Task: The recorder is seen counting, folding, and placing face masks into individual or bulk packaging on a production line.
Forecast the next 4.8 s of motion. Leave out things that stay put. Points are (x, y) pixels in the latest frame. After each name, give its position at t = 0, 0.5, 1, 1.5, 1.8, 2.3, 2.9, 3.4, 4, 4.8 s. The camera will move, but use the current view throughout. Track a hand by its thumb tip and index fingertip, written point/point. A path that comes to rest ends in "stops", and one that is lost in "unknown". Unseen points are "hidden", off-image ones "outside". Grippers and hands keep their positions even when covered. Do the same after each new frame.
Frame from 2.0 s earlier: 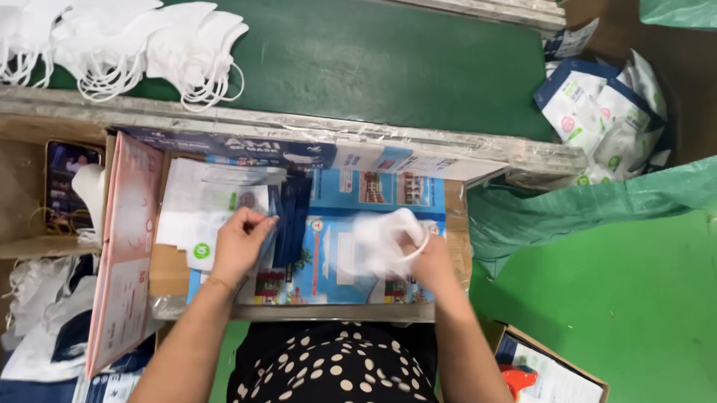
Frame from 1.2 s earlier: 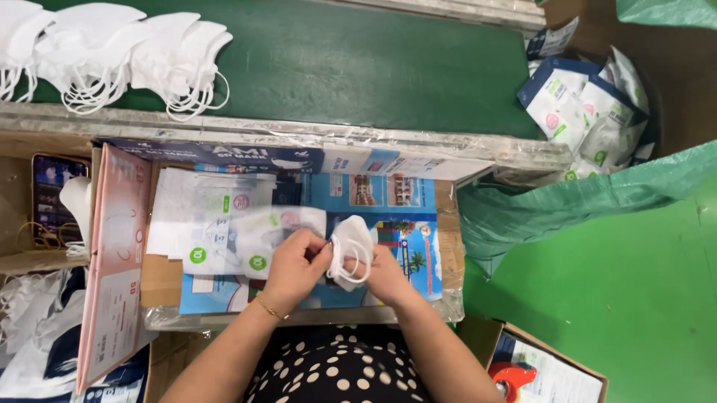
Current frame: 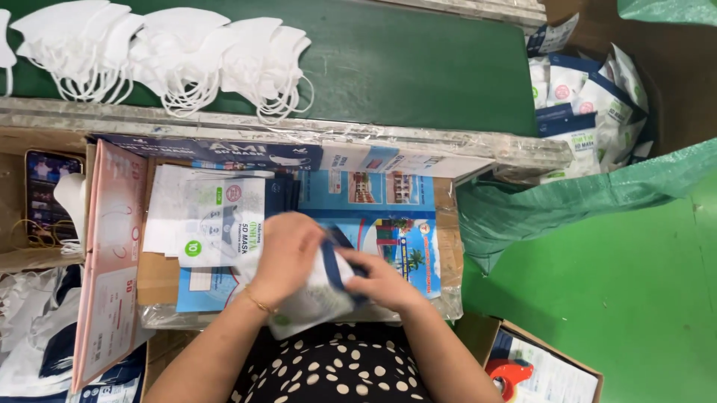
bundle of white face masks: (267, 65) (267, 65) (267, 65) (267, 65) (267, 65) (267, 65) (265, 56) (334, 196) (472, 293) (338, 244)
white and navy mask pouch: (314, 285) (309, 291) (475, 139) hidden hidden hidden hidden hidden hidden hidden
stack of flat empty mask pouches: (218, 218) (218, 218) (234, 214) (225, 258) (184, 255) (190, 252) (188, 246) stops
left hand: (320, 236)/(318, 235) (312, 274)/(311, 268) (257, 193)/(239, 160) (217, 234)/(201, 230) (195, 247)/(158, 221) (223, 240)/(182, 214) (290, 102)/(258, 46) (322, 218)/(319, 181) (223, 202)/(215, 194) (234, 209)/(225, 208)
right hand: (345, 284)/(334, 256) (329, 272)/(327, 267) (456, 196)/(431, 182) (285, 258)/(311, 230) (252, 246)/(261, 220) (286, 258)/(281, 235) (343, 253)/(339, 238) (353, 212)/(361, 175) (377, 253)/(375, 255) (359, 256)/(352, 243)

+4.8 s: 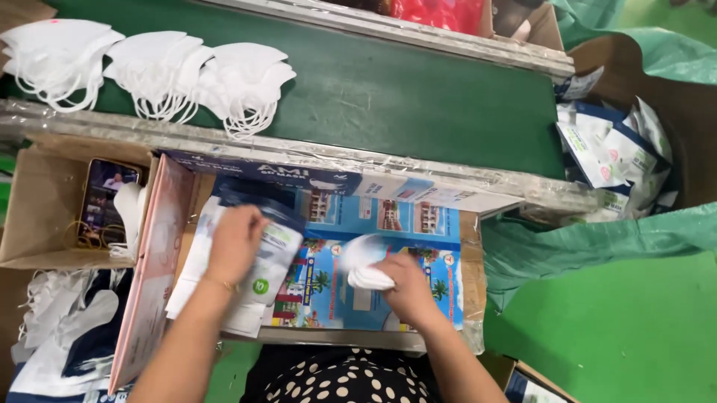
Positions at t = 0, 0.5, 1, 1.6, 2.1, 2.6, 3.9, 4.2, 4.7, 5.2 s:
bundle of white face masks: (367, 263) (378, 257) (379, 263) (381, 263) (384, 265) (363, 282) hidden hidden hidden hidden
white and navy mask pouch: (260, 249) (322, 251) (322, 242) (319, 251) (341, 283) (323, 276) (533, 137) stops
stack of flat empty mask pouches: (233, 260) (233, 260) (233, 260) (233, 260) (233, 260) (233, 260) (263, 252) (251, 268) (263, 241) (243, 224)
left hand: (268, 223)/(260, 221) (331, 300)/(341, 292) (334, 290)/(346, 283) (339, 293)/(350, 286) (351, 272)/(339, 229) (345, 256)/(344, 252) (246, 241)/(213, 224) (245, 234)/(230, 224) (272, 281)/(273, 228) (214, 265)/(203, 235)
right hand: (384, 277)/(378, 264) (370, 262)/(371, 255) (368, 274)/(372, 262) (366, 274)/(375, 265) (360, 289)/(352, 279) (346, 301)/(347, 292) (317, 281)/(319, 256) (292, 325)/(285, 289) (334, 280)/(336, 255) (297, 269)/(312, 233)

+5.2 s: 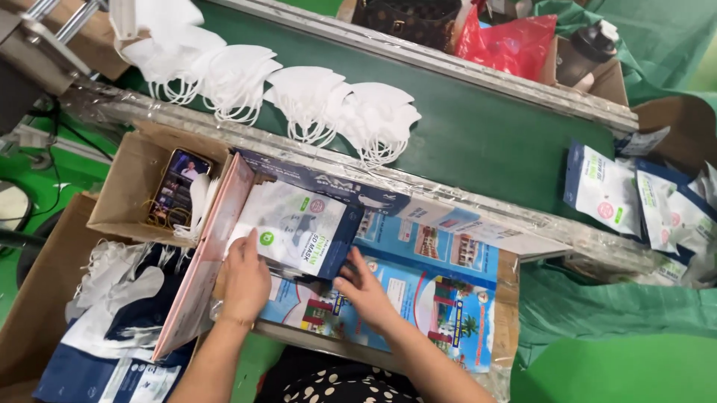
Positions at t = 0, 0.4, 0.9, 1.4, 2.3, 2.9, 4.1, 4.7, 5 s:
bundle of white face masks: (376, 120) (376, 120) (376, 120) (420, 112) (399, 301) (413, 267) (427, 275) hidden hidden
white and navy mask pouch: hidden hidden hidden hidden (299, 237) (301, 232) (350, 270) (361, 288) (356, 332)
left hand: (262, 263)/(258, 234) (237, 260)/(236, 250) (299, 252)/(267, 220) (410, 138)/(413, 120) (382, 303)/(402, 276) (341, 244)/(333, 241) (398, 283)/(388, 273) (380, 261)/(378, 263) (386, 301)/(381, 295)
right hand: (337, 282)/(355, 249) (347, 277)/(359, 246) (381, 284)/(391, 256) (432, 303)/(433, 285) (391, 308)/(395, 288) (433, 288)/(434, 266) (407, 301)/(404, 287) (404, 315)/(399, 288) (395, 321)/(400, 297)

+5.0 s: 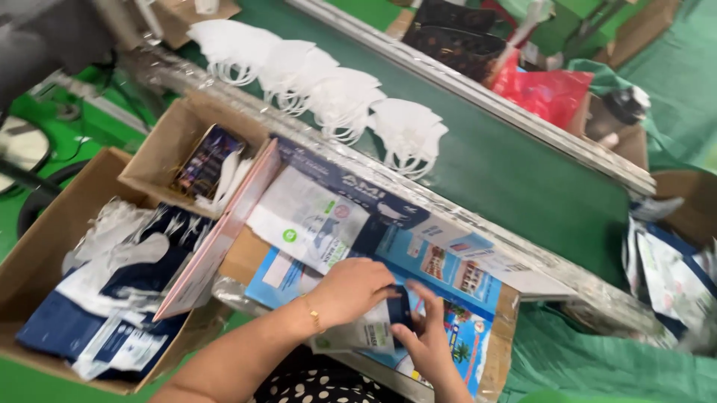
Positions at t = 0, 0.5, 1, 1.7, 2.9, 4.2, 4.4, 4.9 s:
bundle of white face masks: (408, 134) (408, 134) (467, 182) (415, 280) (423, 280) hidden hidden hidden
white and navy mask pouch: (364, 321) (492, 265) (662, 216) stops
white and navy mask pouch: hidden hidden hidden (315, 227) (331, 220) (390, 294) (397, 299) (572, 249)
left hand: (394, 299)/(389, 293) (410, 201)/(411, 178) (433, 201)/(437, 184) (386, 286)/(411, 252) (364, 238)/(352, 237) (396, 274)/(394, 266) (399, 287)/(396, 280) (419, 179)/(421, 136)
right hand: (394, 323)/(403, 301) (521, 300)/(497, 288) (486, 297)/(505, 266) (392, 297)/(415, 279) (416, 309)/(413, 290) (397, 310)/(402, 297) (402, 306)/(406, 287) (530, 291)/(513, 277)

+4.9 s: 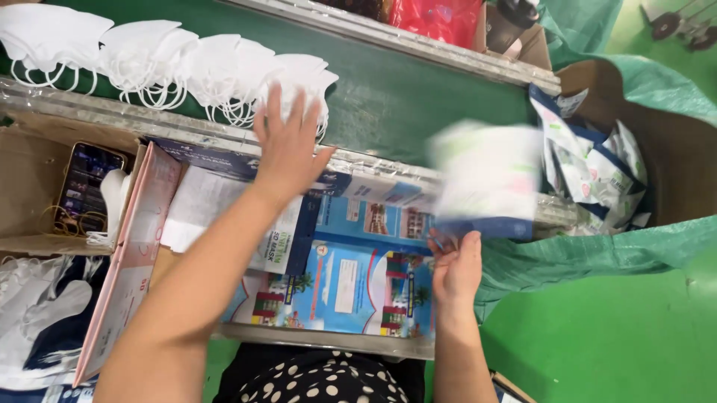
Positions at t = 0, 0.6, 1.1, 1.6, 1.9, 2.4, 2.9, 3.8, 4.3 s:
bundle of white face masks: (300, 90) (378, 237) (341, 272) (393, 256) (316, 287) (358, 246) hidden hidden hidden
bundle of white face masks: (227, 74) (227, 74) (227, 74) (227, 74) (227, 74) (227, 74) (227, 74) (227, 74) (376, 226)
white and navy mask pouch: (487, 181) (580, 118) (580, 118) (580, 118) (580, 118) (580, 118) (580, 118) (580, 118) hidden
white and navy mask pouch: hidden hidden (248, 229) (248, 229) (269, 222) (292, 224) (312, 293) (507, 174) (571, 133)
left hand: (328, 152)/(315, 106) (356, 254)/(357, 214) (334, 285)/(351, 245) (301, 243)/(297, 230) (311, 234)/(301, 234) (332, 257)/(323, 257) (329, 245)/(324, 244) (321, 135)/(301, 77) (354, 251)/(360, 214)
right hand: (464, 230)/(448, 221) (383, 260)/(401, 223) (341, 295)/(346, 262) (399, 251)/(399, 248) (338, 283)/(336, 271) (346, 245)/(352, 240) (345, 283)/(335, 263) (462, 236)/(453, 220) (384, 252)/(387, 229)

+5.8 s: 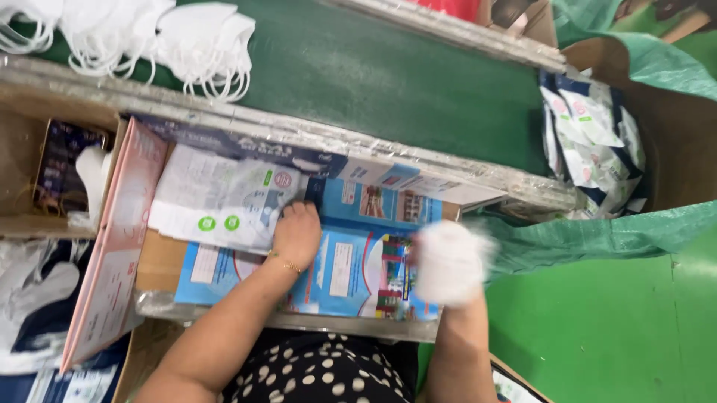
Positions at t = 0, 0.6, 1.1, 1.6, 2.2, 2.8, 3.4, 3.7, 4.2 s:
bundle of white face masks: (450, 263) (333, 244) (369, 236) hidden hidden hidden hidden hidden hidden
bundle of white face masks: (205, 47) (205, 47) (205, 47) (205, 47) (205, 47) (209, 47) (367, 225) (365, 234) (379, 268)
white and navy mask pouch: (263, 204) (298, 204) (331, 234) (331, 269) (328, 275) (585, 153) (638, 168) stops
left hand: (308, 219)/(307, 212) (328, 241)/(329, 235) (349, 226)/(345, 213) (348, 241)/(342, 230) (347, 244)/(349, 238) (267, 86)/(240, 20) (339, 240)/(341, 188) (344, 254)/(360, 203) (314, 233)/(327, 203)
right hand: (422, 253)/(425, 233) (347, 244)/(348, 232) (355, 257)/(351, 254) (357, 262)/(352, 252) (354, 250)/(351, 244) (509, 224)/(493, 204) (373, 245)/(383, 223) (355, 253)/(361, 231) (385, 268)/(378, 251)

